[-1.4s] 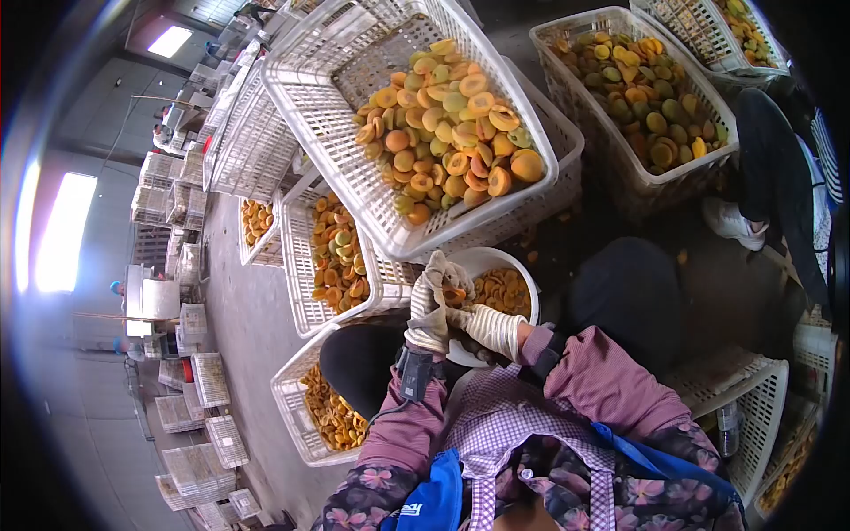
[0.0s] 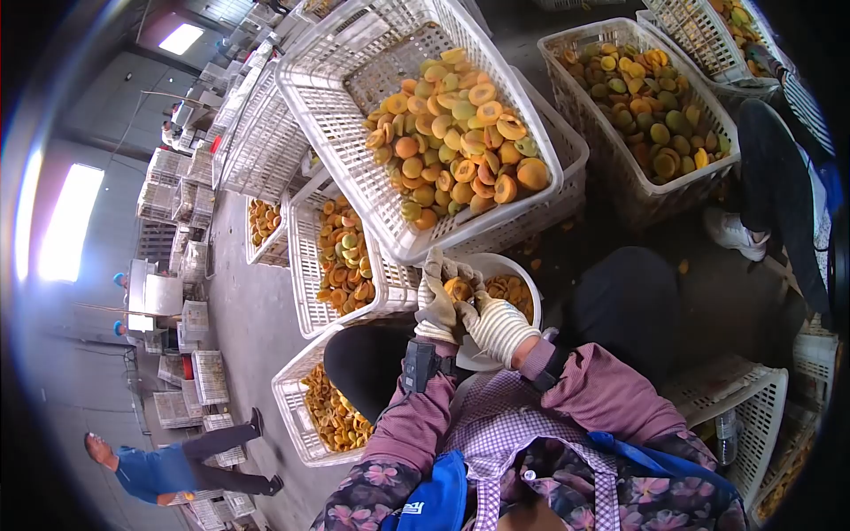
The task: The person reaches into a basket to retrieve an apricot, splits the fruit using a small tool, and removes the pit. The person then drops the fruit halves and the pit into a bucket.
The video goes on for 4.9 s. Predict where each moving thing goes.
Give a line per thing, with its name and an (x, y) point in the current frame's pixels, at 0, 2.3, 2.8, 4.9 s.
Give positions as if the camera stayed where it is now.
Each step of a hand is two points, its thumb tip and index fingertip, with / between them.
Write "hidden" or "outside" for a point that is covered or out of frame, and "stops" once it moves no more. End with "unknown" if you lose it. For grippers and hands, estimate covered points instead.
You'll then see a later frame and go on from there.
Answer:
small metal pitting tool: (458, 301) (458, 296) (463, 267) (455, 298)
left hand: (432, 255)/(448, 272) (442, 209)/(435, 203) (444, 238)/(457, 239) (435, 202)/(430, 188)
right hand: (462, 304)/(473, 291) (455, 299)/(452, 327) (463, 273)/(469, 273) (454, 302)/(452, 329)

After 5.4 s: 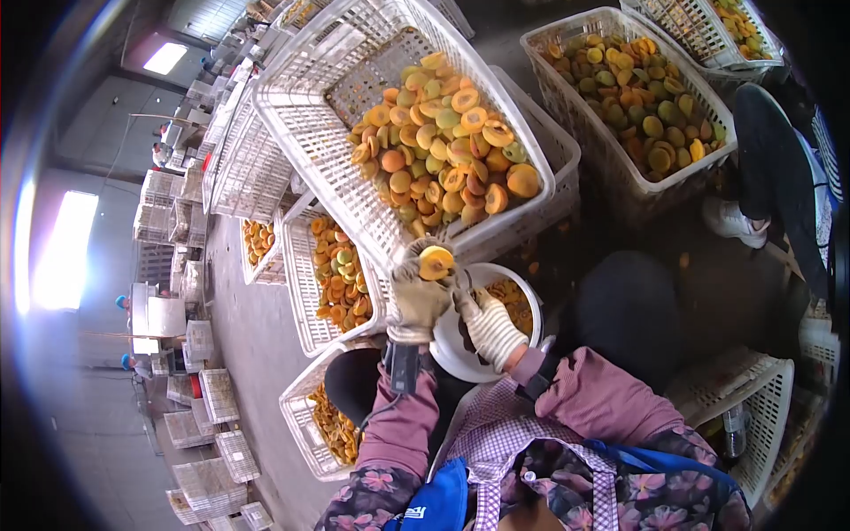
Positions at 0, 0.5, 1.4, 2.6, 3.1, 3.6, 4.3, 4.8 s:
small metal pitting tool: (464, 280) (460, 302) (457, 300) (455, 327) (449, 329) (469, 270) (455, 326) (442, 329)
yellow apricot half: (436, 263) (454, 297) hidden hidden hidden hidden hidden hidden
green apricot half: hidden hidden hidden (452, 314) (330, 269) hidden hidden hidden
orange apricot half: hidden hidden hidden hidden hidden (441, 254) (452, 312) (383, 277)
left hand: (435, 264)/(438, 247) (428, 282)/(452, 280) (422, 210)/(424, 211) (426, 292)/(447, 303) (424, 258)/(415, 251) (431, 250)/(439, 240) (442, 294)/(451, 284) (401, 288)/(389, 290)
right hand: (459, 294)/(457, 303) (464, 305)/(459, 317) (454, 306)/(453, 332) (455, 333)/(462, 319) (450, 327)/(455, 358) (461, 282)/(453, 302) (453, 332)/(454, 329) (450, 329)/(451, 359)

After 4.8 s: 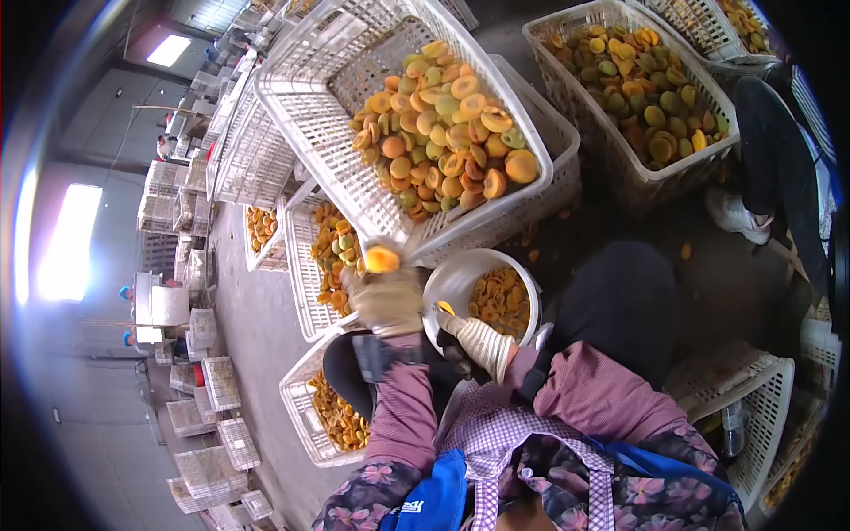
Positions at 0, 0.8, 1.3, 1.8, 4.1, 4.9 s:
small metal pitting tool: (437, 311) (457, 281) (460, 304) (459, 293) (445, 326) (455, 280)
left hand: (398, 271)/(386, 273) (425, 259)/(448, 250) (424, 270)/(448, 274) (430, 198)/(424, 181) (382, 259)/(389, 244) (429, 261)/(457, 257)
right hand: (445, 311)/(446, 341) (456, 291)/(460, 284) (447, 315)/(452, 311) (455, 294)/(452, 319) (442, 327)/(442, 352) (450, 293)/(461, 287)

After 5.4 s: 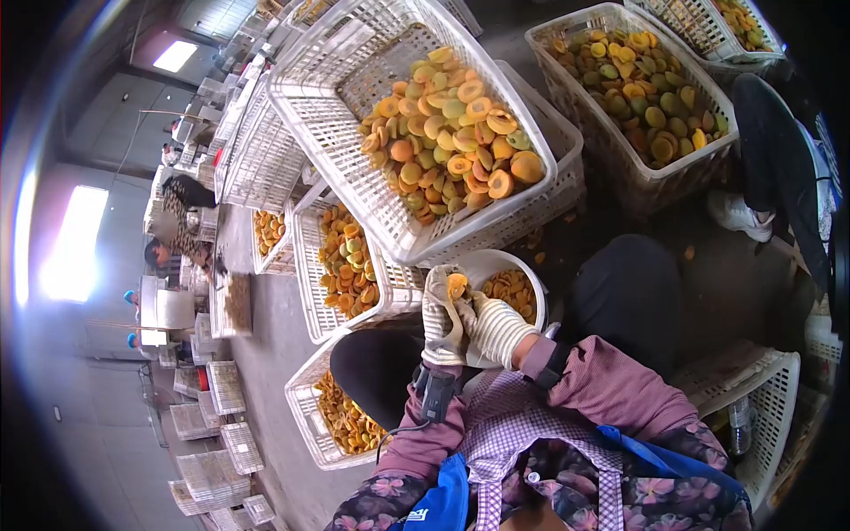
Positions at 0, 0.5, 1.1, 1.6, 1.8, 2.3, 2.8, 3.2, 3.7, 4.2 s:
small metal pitting tool: (466, 296) (465, 298) (477, 259) (468, 286) (465, 288) (463, 298) (459, 307) (458, 310) (460, 331) (460, 294)
orange apricot half: (457, 284) (327, 248) hidden hidden hidden hidden hidden hidden hidden hidden
green apricot half: hidden hidden (459, 239) (458, 278) (455, 278) (455, 285) (451, 292) (452, 297) (462, 318) hidden
left hand: (445, 290)/(443, 273) (412, 215)/(411, 205) (461, 247)/(458, 229) (438, 262)/(457, 265) (436, 268)/(454, 269) (427, 266)/(446, 274) (423, 281)/(445, 279) (433, 286)/(454, 285) (458, 297)/(464, 288) (417, 172)/(409, 162)
right hand: (463, 303)/(466, 304) (462, 299)/(461, 327) (469, 269)/(469, 280) (463, 295)/(472, 281) (462, 295)/(454, 295) (459, 304)/(471, 297) (452, 317)/(456, 313) (451, 321)/(445, 319) (451, 333)/(441, 336) (456, 296)/(455, 321)

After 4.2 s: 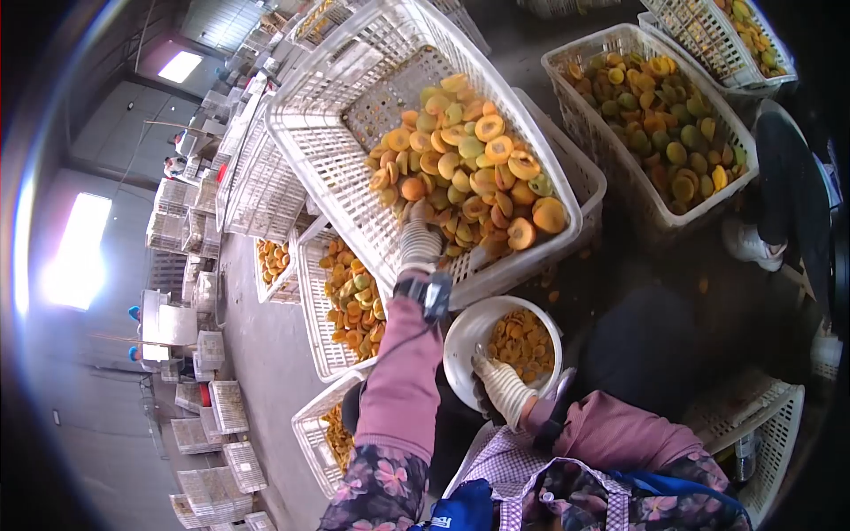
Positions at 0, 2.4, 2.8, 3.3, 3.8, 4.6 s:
small metal pitting tool: (478, 353) (483, 352) (502, 314) (487, 353) (482, 368) (476, 347)
orange apricot half: hidden hidden (473, 273) (478, 342) (478, 351) hidden
left hand: (432, 216)/(422, 203) (446, 262)/(439, 242) (468, 281)/(462, 262) (455, 326)/(471, 321) (474, 335)/(481, 330) (434, 243)/(428, 227)
right hand: (475, 356)/(473, 379) (481, 356)/(478, 382) (495, 329)/(487, 334) (483, 362)/(492, 349) (476, 380)/(473, 381) (472, 351)/(471, 374)

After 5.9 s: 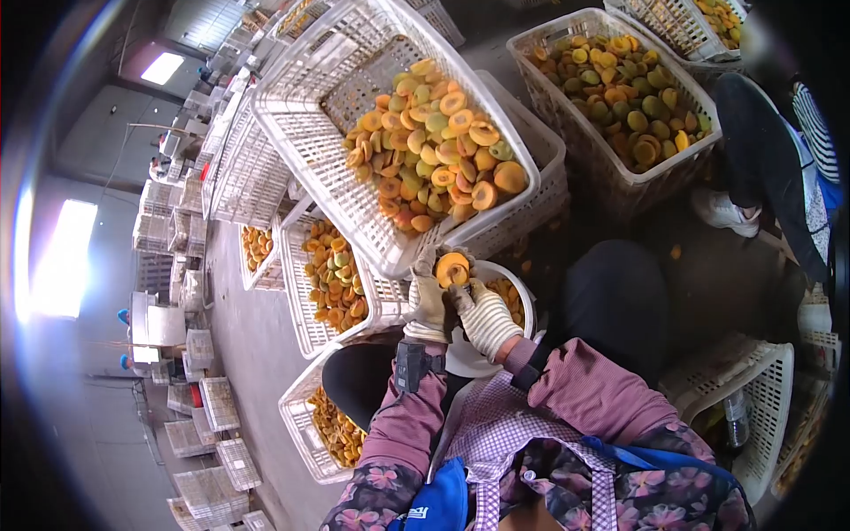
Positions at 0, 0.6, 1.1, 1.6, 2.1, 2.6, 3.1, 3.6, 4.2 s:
small metal pitting tool: (458, 279) (456, 306) (454, 293) (467, 269) (455, 293) (448, 315) (450, 316) (452, 309) (450, 321)
reddish-orange apricot half: (453, 269) (453, 291) (333, 242) hidden hidden hidden hidden hidden hidden
orange apricot half: hidden hidden hidden (433, 237) (452, 283) (445, 301) (447, 302) (448, 300) (445, 308)
left hand: (441, 253)/(455, 252) (450, 282)/(453, 271) (422, 223)/(419, 207) (428, 238)/(432, 224) (435, 285)/(444, 271) (432, 283)/(446, 290) (438, 296)/(444, 284) (434, 297)/(439, 283) (428, 298)/(441, 298)
right hand: (454, 288)/(460, 286) (448, 314)/(449, 324) (453, 296)/(450, 324) (462, 278)/(458, 300) (454, 298)/(465, 287) (444, 318)/(446, 333) (444, 321)/(447, 337) (452, 316)/(461, 308) (442, 329)/(446, 337)

